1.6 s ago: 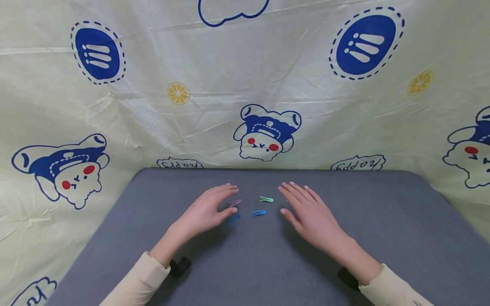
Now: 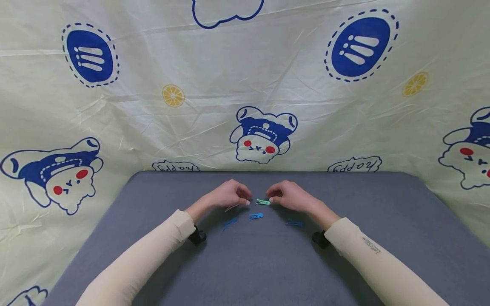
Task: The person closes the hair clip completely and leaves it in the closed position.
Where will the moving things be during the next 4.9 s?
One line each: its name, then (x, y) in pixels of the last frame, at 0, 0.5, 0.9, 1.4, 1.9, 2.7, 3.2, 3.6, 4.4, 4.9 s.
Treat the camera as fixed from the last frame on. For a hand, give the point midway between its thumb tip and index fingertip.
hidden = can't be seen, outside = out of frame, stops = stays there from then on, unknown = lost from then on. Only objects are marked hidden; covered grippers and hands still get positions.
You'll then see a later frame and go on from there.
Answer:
green snap hair clip: (263, 202) (262, 202) (262, 203) (262, 203) (263, 201) (264, 195) (264, 195) (265, 198) (269, 204) (270, 213)
left hand: (259, 200) (260, 199) (260, 199) (260, 200) (258, 196) (256, 193) (257, 194) (257, 198) (255, 204) (256, 212)
right hand: (276, 197) (274, 200) (274, 202) (275, 202) (275, 200) (276, 195) (276, 195) (278, 198) (282, 203) (283, 211)

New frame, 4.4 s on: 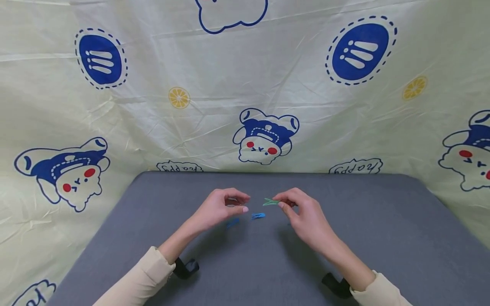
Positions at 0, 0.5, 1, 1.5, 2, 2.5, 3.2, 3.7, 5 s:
green snap hair clip: (271, 202) (273, 210) (274, 218) (273, 219) (270, 220) (269, 224) stops
left hand: (258, 203) (259, 211) (261, 215) (267, 219) (270, 220) (273, 224) stops
right hand: (284, 202) (285, 210) (288, 219) (287, 220) (283, 221) (281, 225) stops

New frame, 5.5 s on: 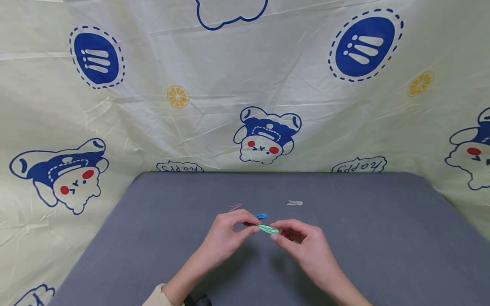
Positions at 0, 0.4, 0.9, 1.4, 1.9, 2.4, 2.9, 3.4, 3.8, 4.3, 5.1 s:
green snap hair clip: (268, 229) (266, 228) (260, 231) (255, 236) (251, 235) (249, 237) stops
left hand: (270, 227) (268, 227) (263, 231) (258, 236) (255, 236) (252, 236) (251, 239) (250, 239) (250, 239) (252, 238) (256, 218)
right hand: (278, 229) (277, 228) (271, 232) (266, 237) (263, 237) (260, 237) (259, 239) (261, 239) (261, 239) (264, 238) (274, 219)

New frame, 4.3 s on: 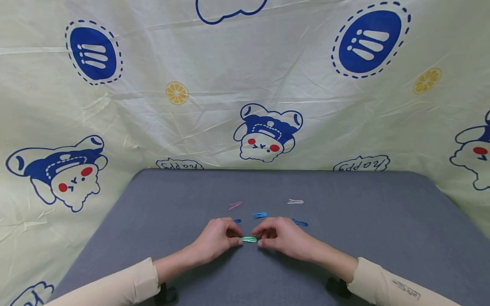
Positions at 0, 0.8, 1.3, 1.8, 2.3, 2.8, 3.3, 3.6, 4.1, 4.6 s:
bright blue snap hair clip: (260, 215) (260, 215) (260, 215) (259, 215) (258, 216) (258, 218) (257, 214) (259, 210) (264, 207) (268, 210)
left hand: (252, 237) (256, 217) (260, 212) (261, 215) (260, 216) (258, 216) (256, 213) (256, 211) (258, 207) (261, 208)
right hand: (263, 238) (274, 219) (273, 211) (272, 211) (271, 213) (271, 214) (271, 211) (273, 209) (277, 207) (282, 209)

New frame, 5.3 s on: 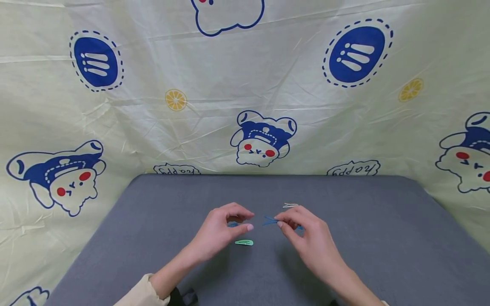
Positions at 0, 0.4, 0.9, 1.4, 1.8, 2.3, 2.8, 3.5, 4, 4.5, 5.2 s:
bright blue snap hair clip: (270, 221) (272, 228) (270, 231) (267, 233) (265, 233) (265, 234) (265, 240) (267, 238) (268, 237) stops
left hand: (262, 221) (264, 226) (266, 228) (271, 235) (271, 234) (270, 234) (268, 239) (270, 238) stops
right hand: (285, 222) (286, 228) (284, 231) (282, 233) (279, 235) (279, 233) (278, 239) (280, 235) (280, 236) stops

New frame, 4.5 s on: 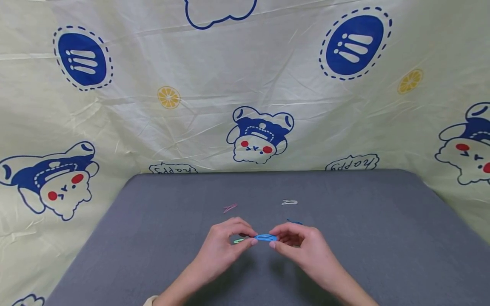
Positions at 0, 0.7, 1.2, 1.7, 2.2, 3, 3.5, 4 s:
left hand: (268, 238) (270, 235) (271, 236) (271, 239) (270, 240) (270, 241) (268, 237) (258, 225)
right hand: (276, 238) (280, 237) (280, 236) (280, 237) (280, 240) (279, 240) (279, 237) (270, 228)

